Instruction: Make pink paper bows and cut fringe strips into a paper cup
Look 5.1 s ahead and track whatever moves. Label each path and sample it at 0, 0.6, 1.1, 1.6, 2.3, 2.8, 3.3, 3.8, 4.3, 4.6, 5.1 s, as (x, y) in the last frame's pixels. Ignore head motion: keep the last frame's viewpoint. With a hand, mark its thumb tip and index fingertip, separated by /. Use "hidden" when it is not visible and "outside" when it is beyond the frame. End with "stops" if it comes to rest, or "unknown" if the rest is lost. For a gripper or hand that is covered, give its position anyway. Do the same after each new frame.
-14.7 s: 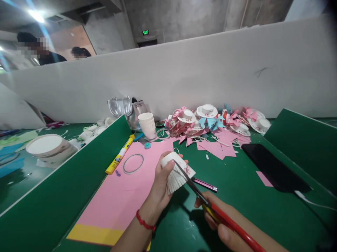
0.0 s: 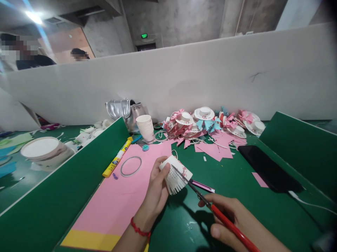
left hand: (169, 163)/(167, 159) (168, 163)/(166, 158) (170, 164)/(165, 159) (170, 164)/(165, 158) (170, 165)/(167, 160) (171, 166)/(168, 161) (171, 166)/(169, 161) (170, 165)/(169, 161) (170, 165)/(169, 161) (172, 165)/(168, 160) (163, 160)/(161, 156)

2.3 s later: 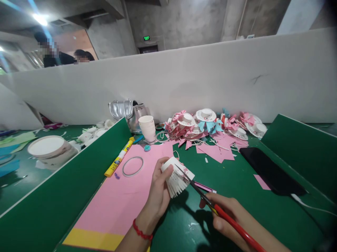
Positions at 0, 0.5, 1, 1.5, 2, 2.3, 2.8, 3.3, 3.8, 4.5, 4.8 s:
white fringed paper cup: (178, 176) (178, 176) (179, 176) (179, 177) (179, 177) (178, 176) (173, 172) (178, 175) stops
left hand: (173, 164)/(170, 160) (174, 166)/(171, 161) (174, 165)/(172, 161) (173, 165)/(172, 161) (173, 165)/(172, 161) (175, 165)/(171, 160) (166, 160)/(164, 156) (172, 163)/(169, 159) stops
right hand: (212, 220)/(202, 217) (209, 219)/(207, 224) (201, 220)/(215, 230) (198, 217)/(216, 226) (199, 217)/(215, 227) (199, 218)/(206, 223) (219, 234)/(201, 195) (219, 233)/(206, 200) (207, 221)/(200, 203) (206, 216)/(208, 227) (208, 213)/(210, 230)

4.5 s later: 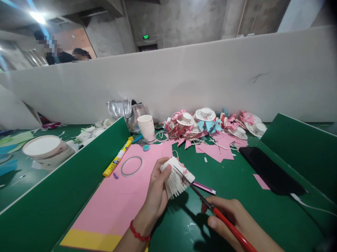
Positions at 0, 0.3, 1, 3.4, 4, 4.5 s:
right hand: (204, 218)/(206, 228) (206, 216)/(208, 232) (200, 214)/(213, 235) (223, 227)/(203, 195) (220, 223)/(208, 198) (219, 216)/(208, 198)

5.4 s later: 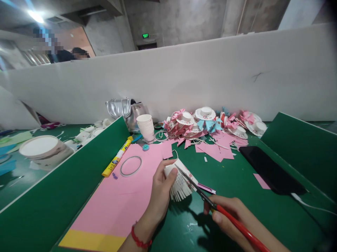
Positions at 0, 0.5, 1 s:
right hand: (214, 214)/(210, 228) (213, 212)/(210, 231) (211, 211)/(205, 219)

